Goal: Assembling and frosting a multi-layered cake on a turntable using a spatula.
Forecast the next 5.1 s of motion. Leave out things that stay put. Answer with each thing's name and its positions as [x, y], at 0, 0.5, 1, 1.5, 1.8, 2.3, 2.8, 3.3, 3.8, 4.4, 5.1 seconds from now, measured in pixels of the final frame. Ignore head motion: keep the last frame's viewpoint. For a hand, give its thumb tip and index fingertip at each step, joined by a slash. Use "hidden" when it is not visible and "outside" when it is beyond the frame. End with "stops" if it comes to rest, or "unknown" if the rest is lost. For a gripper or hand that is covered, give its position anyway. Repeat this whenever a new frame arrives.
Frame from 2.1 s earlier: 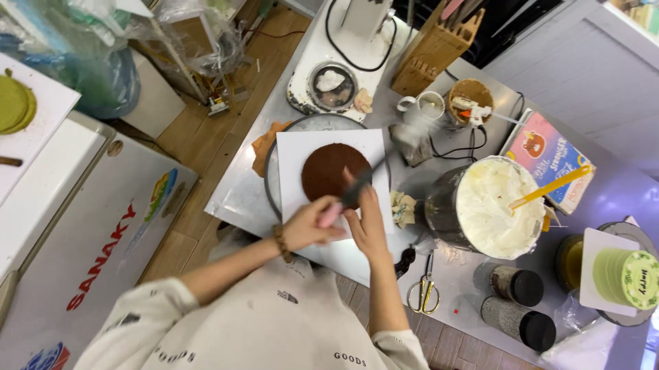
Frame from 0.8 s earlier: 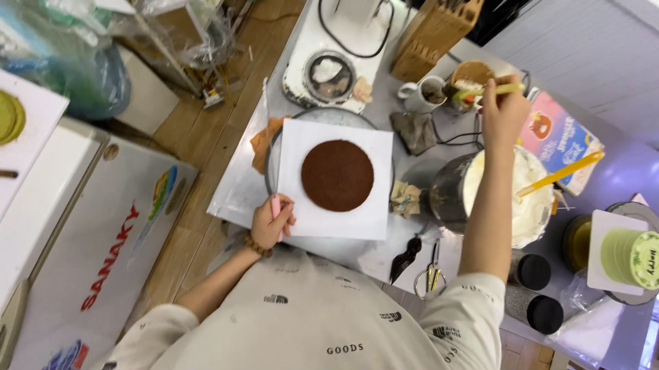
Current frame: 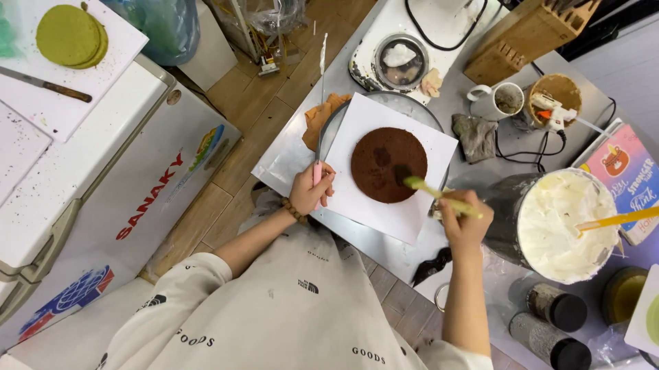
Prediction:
pink-handled metal icing spatula: [320, 118] [323, 117] [326, 116] [322, 121] [313, 121] [375, 141] [579, 290] [575, 272] [568, 258] [482, 218] [390, 193]
yellow-green pastry brush: [438, 195] [437, 193] [386, 179] [434, 142] [521, 106] [503, 96] stops
left hand: [331, 173]/[332, 175] [332, 172]/[333, 173] [334, 173]/[334, 175] [333, 173]/[334, 174] [330, 176]/[332, 173] [341, 190]/[337, 181] [379, 271]/[406, 250] [490, 228]/[507, 185] [499, 231]/[523, 188] [340, 163]/[320, 120] [335, 160]/[322, 125]
right hand: [442, 196]/[447, 197] [441, 188]/[442, 194] [383, 184]/[393, 185] [444, 135]/[442, 144] [530, 102]/[533, 104] [347, 183]/[359, 157] [572, 319]/[585, 310] [580, 285]/[585, 279] [571, 267]/[573, 261] [473, 269]/[489, 245] [399, 226]/[400, 207]

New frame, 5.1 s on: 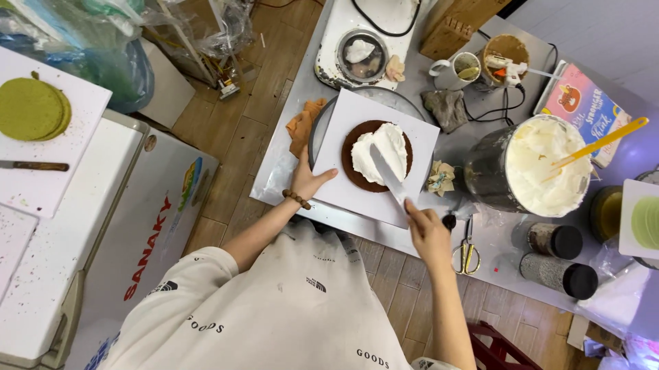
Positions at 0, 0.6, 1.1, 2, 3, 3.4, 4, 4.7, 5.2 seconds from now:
pink-handled metal icing spatula: [396, 189] [418, 185] [395, 188] [381, 184] [411, 196] [396, 185] [418, 201] [544, 290] [635, 234]
square white cake board: [375, 157] [375, 157] [374, 155] [372, 152] [372, 154] [370, 153] stops
round chocolate cake layer: [377, 156] [376, 155] [376, 154] [376, 151] [373, 152] [372, 152] stops
right hand: [413, 217]/[409, 200] [427, 211]/[423, 195] [404, 218]/[405, 204] [395, 208]/[390, 190] [422, 218]/[418, 202] [403, 216]/[402, 203] [436, 232]/[434, 225] [521, 326]/[542, 305] [649, 236]/[658, 240]

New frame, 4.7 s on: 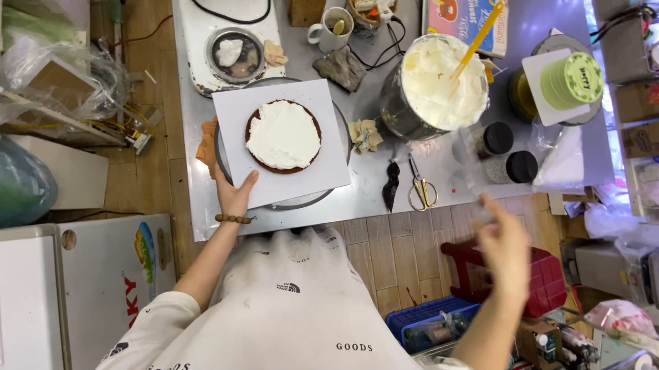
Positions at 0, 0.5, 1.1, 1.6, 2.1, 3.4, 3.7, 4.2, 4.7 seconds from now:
pink-handled metal icing spatula: [479, 185] [530, 100] [482, 115] [450, 97] [320, 155] [315, 157] [318, 145] [327, 171] [444, 144]
right hand: [475, 225]/[483, 198] [539, 96]/[547, 96] [493, 118]/[492, 113] [454, 102]/[450, 100] [335, 181]/[325, 163] [335, 175]/[325, 159] [337, 165]/[327, 151] [343, 189]/[335, 174] [436, 171]/[444, 153]

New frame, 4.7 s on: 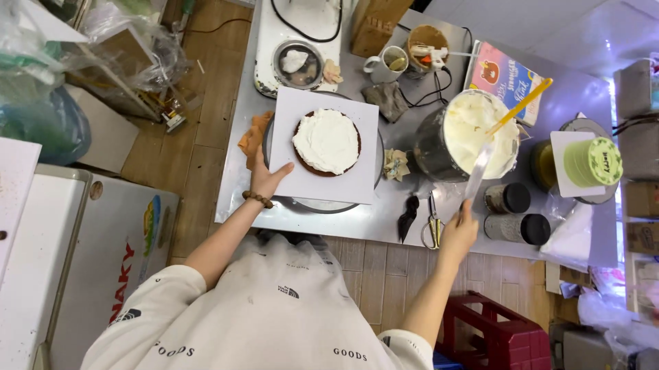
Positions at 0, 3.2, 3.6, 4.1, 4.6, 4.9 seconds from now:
pink-handled metal icing spatula: [472, 190] [179, 224] [139, 254] [129, 258] [158, 249] [131, 261]
left hand: [292, 165]/[263, 142] outside outside outside outside outside
right hand: [458, 213]/[470, 199] [180, 242]/[193, 233] [139, 270]/[152, 252] [130, 276]/[143, 257] [156, 264]/[171, 250] [135, 275]/[146, 257]

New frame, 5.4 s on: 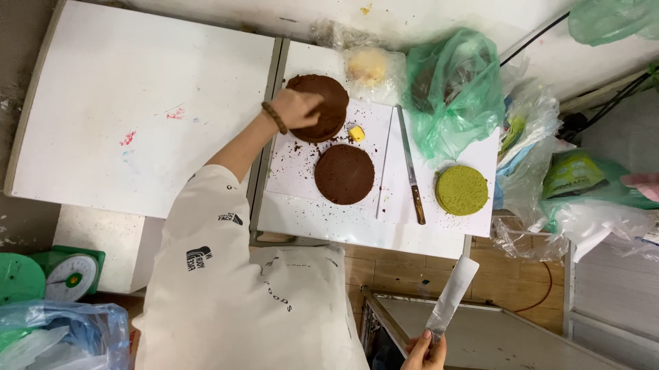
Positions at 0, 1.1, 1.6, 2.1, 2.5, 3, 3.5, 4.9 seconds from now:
pink-handled metal icing spatula: [439, 321] [444, 309] [443, 315] [420, 313] [424, 324] outside outside outside
mottled brown chocolate cake layer: [315, 106] hidden [404, 150] [315, 177] [378, 222] outside outside outside
right hand: [427, 330]/[438, 328] [433, 327]/[450, 324] [430, 335]/[446, 334] [408, 326]/[417, 320] [408, 339]/[418, 333] outside outside outside

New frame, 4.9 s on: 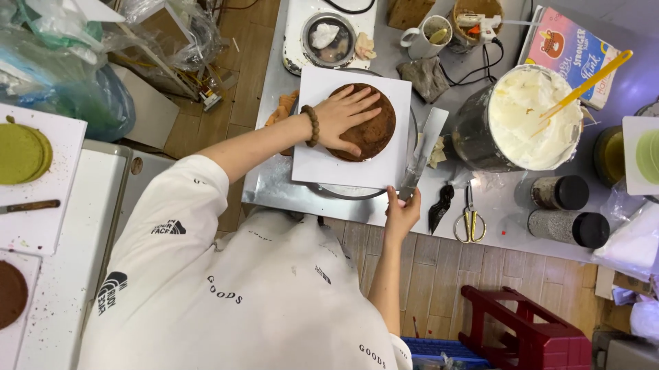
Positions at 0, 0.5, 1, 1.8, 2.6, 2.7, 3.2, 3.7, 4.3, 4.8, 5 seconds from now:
pink-handled metal icing spatula: [414, 175] [409, 175] [402, 170] [544, 128] [541, 128] [538, 125] [443, 89] [358, 116] [330, 98] [343, 122] [340, 118]
square white cake board: [352, 128] [351, 130] [346, 128] [360, 125] [359, 123] [357, 123] [340, 123] [335, 129] [316, 125] [335, 130] [335, 131]
round metal cake turntable: [354, 136] [350, 137] [346, 136] [358, 131] [356, 131] [355, 130] [341, 130] [337, 137] [319, 133] [336, 140] [336, 139]
mottled brown chocolate cake layer: [358, 121] [358, 124] [352, 120] [359, 119] [359, 117] [360, 117] [361, 114] [372, 118] [362, 115] [372, 116] [369, 117]
left hand: [360, 151]/[378, 108] [344, 169]/[354, 127] [372, 152]/[380, 104] [308, 168]/[292, 135] [312, 168]/[290, 136] [313, 168]/[291, 136] [321, 170]/[308, 152] [322, 162]/[313, 147] [327, 174]/[321, 163] [318, 160]/[316, 150] [317, 162]/[315, 153]
right hand: [389, 188]/[406, 184] [386, 186]/[406, 179] [379, 184]/[401, 176] [553, 123]/[556, 126] [547, 126]/[548, 133] [543, 124]/[541, 135] [480, 119]/[468, 92] [366, 123]/[367, 116] [337, 108]/[340, 103] [359, 130]/[352, 125] [362, 127]/[353, 121]

